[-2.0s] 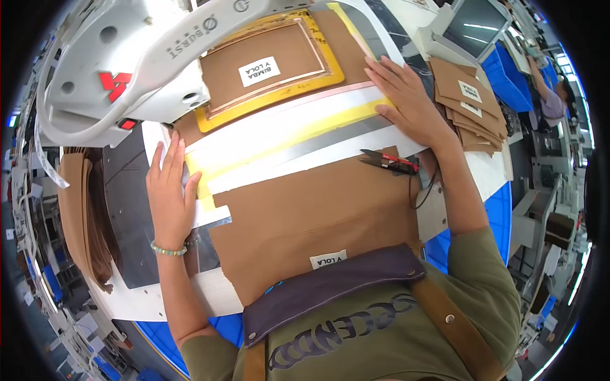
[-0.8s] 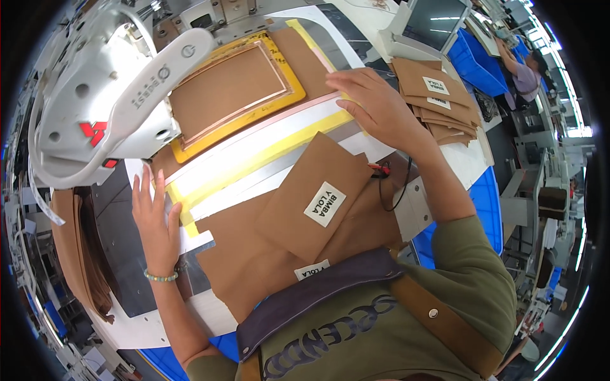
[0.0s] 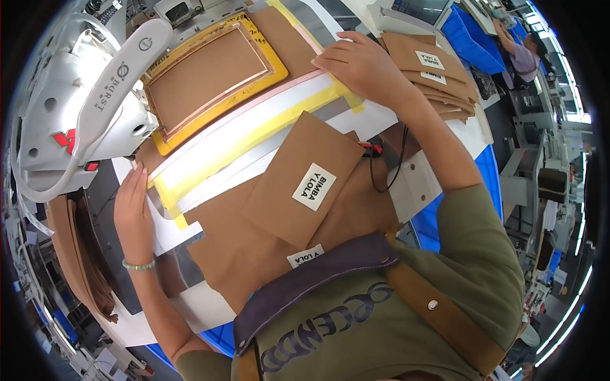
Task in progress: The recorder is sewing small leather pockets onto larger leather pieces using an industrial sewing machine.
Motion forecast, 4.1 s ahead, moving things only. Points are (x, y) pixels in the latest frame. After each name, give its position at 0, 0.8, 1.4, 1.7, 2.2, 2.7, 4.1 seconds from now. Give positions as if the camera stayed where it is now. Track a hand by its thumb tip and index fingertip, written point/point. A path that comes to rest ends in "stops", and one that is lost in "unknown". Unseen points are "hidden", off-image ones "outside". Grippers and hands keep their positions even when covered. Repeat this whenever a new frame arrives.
left hand: (145, 191)/(142, 166) (136, 179)/(134, 166) (163, 199)/(154, 168) (154, 195)/(134, 173) (168, 194)/(150, 167) (165, 198)/(149, 170) (214, 327)/(214, 321)
right hand: (336, 69)/(319, 63) (321, 59)/(315, 54) (324, 96)/(315, 67) (328, 90)/(317, 62) unknown

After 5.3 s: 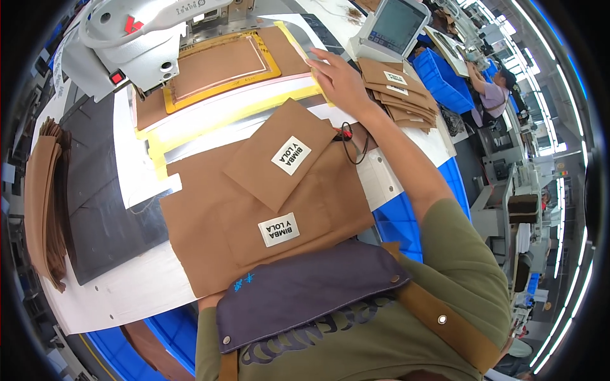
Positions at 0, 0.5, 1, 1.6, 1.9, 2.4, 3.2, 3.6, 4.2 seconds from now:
dark metal bobbin case: hidden hidden hidden hidden hidden (199, 349) (181, 120) hidden hidden
empty metal bobbin: hidden hidden hidden hidden hidden hidden (209, 130) (212, 145) (252, 58)
left hand: (212, 265)/(211, 266) (212, 270)/(211, 270) (215, 265)/(213, 265) (219, 256)/(216, 256) (213, 247)/(211, 246) (193, 349)/(184, 329) (177, 125)/(176, 99) unknown
right hand: (314, 76)/(309, 62) (320, 80)/(312, 75) (320, 81)/(309, 73) (323, 79)/(313, 72) (321, 81)/(312, 73) (325, 72)/(317, 62) (214, 130)/(186, 125) (213, 134)/(195, 142) (257, 57)/(236, 59)

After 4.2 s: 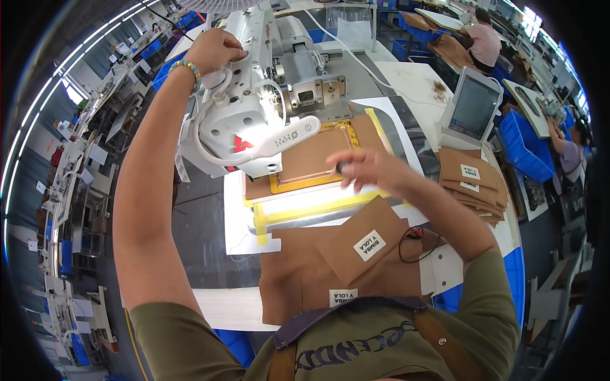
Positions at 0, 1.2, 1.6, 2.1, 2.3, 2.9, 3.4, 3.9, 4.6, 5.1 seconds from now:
empty metal bobbin: (341, 168) (233, 54) (241, 54) stops
left hand: (244, 53)/(236, 52) (215, 50)/(216, 56) (221, 54)/(220, 54) (240, 61)/(242, 58) (261, 60)/(260, 59) (275, 57)/(275, 53) (287, 62)/(286, 50) (310, 57)/(304, 46) (310, 50)/(305, 37) (299, 45)/(295, 38)
right hand: (345, 169)/(329, 162) (254, 51)/(233, 48) (254, 38)/(231, 36) (258, 43)/(256, 40) (268, 43)/(268, 41) (238, 48)/(236, 43) (245, 44)/(243, 43) (243, 51)/(242, 45) (245, 43)/(243, 42) (252, 38)/(252, 36)

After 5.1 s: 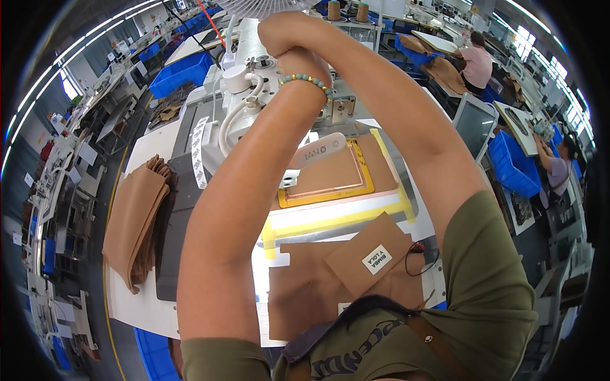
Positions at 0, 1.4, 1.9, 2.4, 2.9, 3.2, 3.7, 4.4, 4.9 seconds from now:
dark metal bobbin case: hidden hidden hidden hidden hidden (336, 187) (340, 201) (322, 191) (321, 191)
bobbin wound with brown thread: hidden hidden hidden hidden hidden hidden (357, 164) (335, 156) (335, 160)
left hand: (315, 61)/(310, 54) (306, 68)/(303, 67) (344, 106)/(344, 108) (378, 163)/(378, 156) (388, 153)/(390, 134) (367, 155)/(366, 137) (352, 158)/(347, 143) (316, 147)/(348, 142) (321, 151)/(348, 145)
right hand: (272, 48)/(271, 46) (264, 55)/(256, 57) (279, 59)/(252, 61) (287, 66)/(251, 61) (235, 69)/(241, 66) (236, 73)/(237, 68) (235, 70)/(249, 61) (429, 97)/(435, 86) (469, 160)/(479, 162)

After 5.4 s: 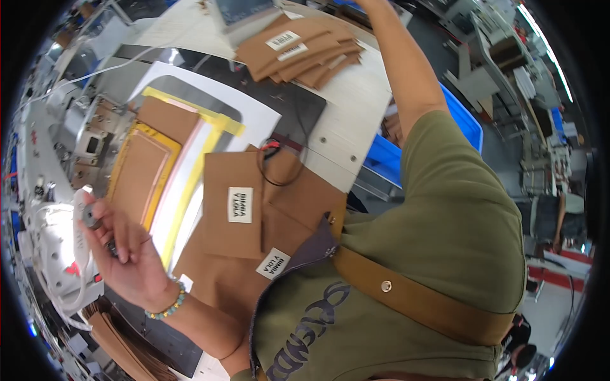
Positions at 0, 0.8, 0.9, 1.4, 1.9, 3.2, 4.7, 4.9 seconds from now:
red and black thread snips: (271, 147) (271, 147) (271, 127) (104, 112) (22, 174) (21, 193) (168, 227) (203, 141)
dark metal bobbin case: (113, 249) (114, 249) (117, 248) (133, 232) (140, 220) hidden hidden (154, 276)
bobbin wound with brown thread: (91, 217) (92, 218) (93, 218) (112, 196) (117, 186) (184, 174) (145, 248) (146, 249)
left hand: (84, 227)/(88, 191) (88, 229)/(90, 193) (93, 227)/(94, 191) (96, 212)/(106, 177) (103, 201)/(116, 169) (167, 179)/(186, 160) (149, 247)/(133, 233) (154, 248)/(135, 235)
right hand: outside (276, 147)/(267, 134) (287, 134)/(281, 123) (120, 96)/(99, 112) (28, 177)/(43, 164) (29, 176)/(28, 169) (172, 232)/(197, 214) (213, 125)/(206, 133)

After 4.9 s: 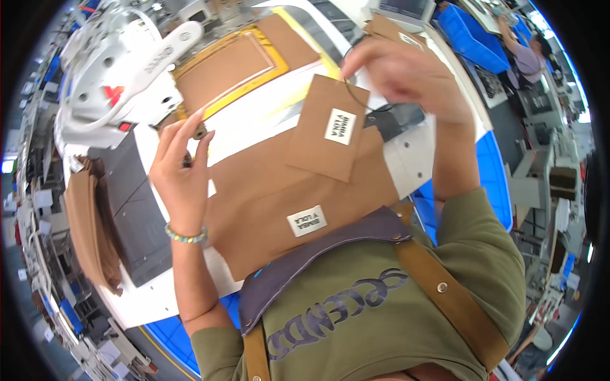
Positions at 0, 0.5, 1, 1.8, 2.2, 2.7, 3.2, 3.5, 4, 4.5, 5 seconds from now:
red and black thread snips: (367, 69) (434, 122) stops
dark metal bobbin case: (187, 160) (205, 163) (207, 178) (204, 145) (209, 137) (214, 138) (222, 143) (223, 138) (221, 145) stops
bobbin wound with brown thread: (199, 130) (221, 139) (222, 155) (218, 148) (219, 139) (222, 139) hidden hidden hidden hidden hidden
left hand: (206, 135)/(199, 110) (227, 146)/(221, 122) (232, 159)/(192, 124) (199, 147)/(201, 136) (213, 146)/(205, 128) (218, 147)/(211, 128) (221, 152)/(218, 133) (227, 149)/(221, 144) (227, 154)/(218, 139) stops
right hand: (390, 65)/(351, 68) (432, 121)/(431, 117) (239, 159)/(231, 143) (230, 152)/(217, 142) (227, 144)/(223, 137) (231, 138)/(228, 134) (236, 117)/(236, 126) (237, 132)/(236, 135) (233, 134)/(237, 141) (234, 128)/(235, 137) (235, 127)/(235, 135)

